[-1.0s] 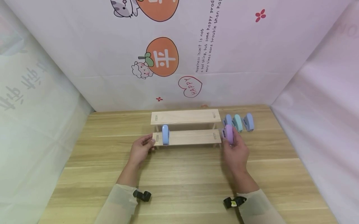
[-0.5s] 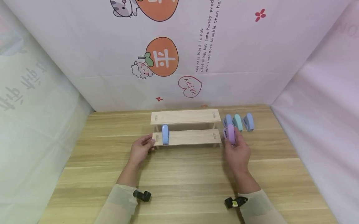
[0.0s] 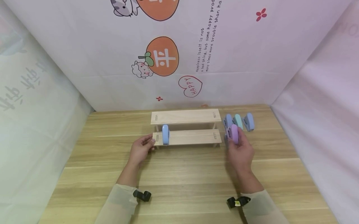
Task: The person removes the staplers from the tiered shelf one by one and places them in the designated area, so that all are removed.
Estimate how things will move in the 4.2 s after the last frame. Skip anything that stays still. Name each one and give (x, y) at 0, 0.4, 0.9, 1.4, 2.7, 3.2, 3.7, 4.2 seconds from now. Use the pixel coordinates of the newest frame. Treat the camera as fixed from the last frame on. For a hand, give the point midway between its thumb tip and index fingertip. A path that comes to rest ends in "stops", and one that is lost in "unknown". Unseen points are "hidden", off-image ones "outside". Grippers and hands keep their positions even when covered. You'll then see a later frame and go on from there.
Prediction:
purple stapler: (234, 134) (236, 134) (241, 135) (245, 136) (244, 138) stops
right hand: (238, 133) (240, 134) (244, 134) (248, 135) (248, 136) stops

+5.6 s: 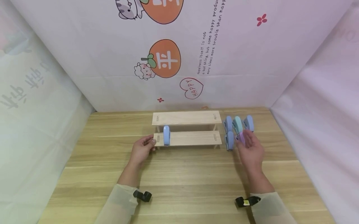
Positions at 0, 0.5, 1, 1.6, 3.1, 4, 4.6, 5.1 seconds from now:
right hand: (244, 135) (237, 135) (229, 134) (220, 134) (198, 135) (186, 136) (175, 136) (170, 136)

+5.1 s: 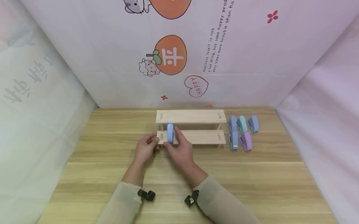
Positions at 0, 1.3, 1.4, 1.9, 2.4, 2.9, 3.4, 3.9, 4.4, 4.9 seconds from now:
light blue stapler: (170, 133) (169, 134) (169, 134) (171, 133) (175, 133) (179, 132) (183, 132) (187, 131) (193, 131) (197, 131)
right hand: (174, 135) (173, 134) (173, 134) (175, 133) (179, 133) (183, 132) (187, 131) (192, 131) (197, 131) (202, 131)

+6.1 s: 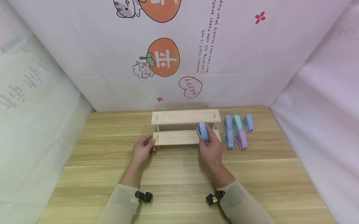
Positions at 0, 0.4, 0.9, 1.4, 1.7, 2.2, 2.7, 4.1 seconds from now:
light blue stapler: (203, 131) (207, 131) (210, 131) (214, 132) (217, 132) (223, 133) (226, 134) (245, 135)
right hand: (207, 131) (210, 131) (214, 131) (218, 132) (221, 132) (226, 133) (230, 134) (249, 135)

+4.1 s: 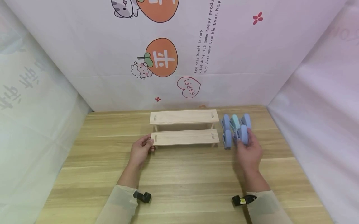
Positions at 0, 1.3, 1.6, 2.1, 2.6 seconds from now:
light blue stapler: (243, 134) (253, 136) stops
right hand: (247, 135) (257, 136) (257, 137) (257, 137) (255, 139)

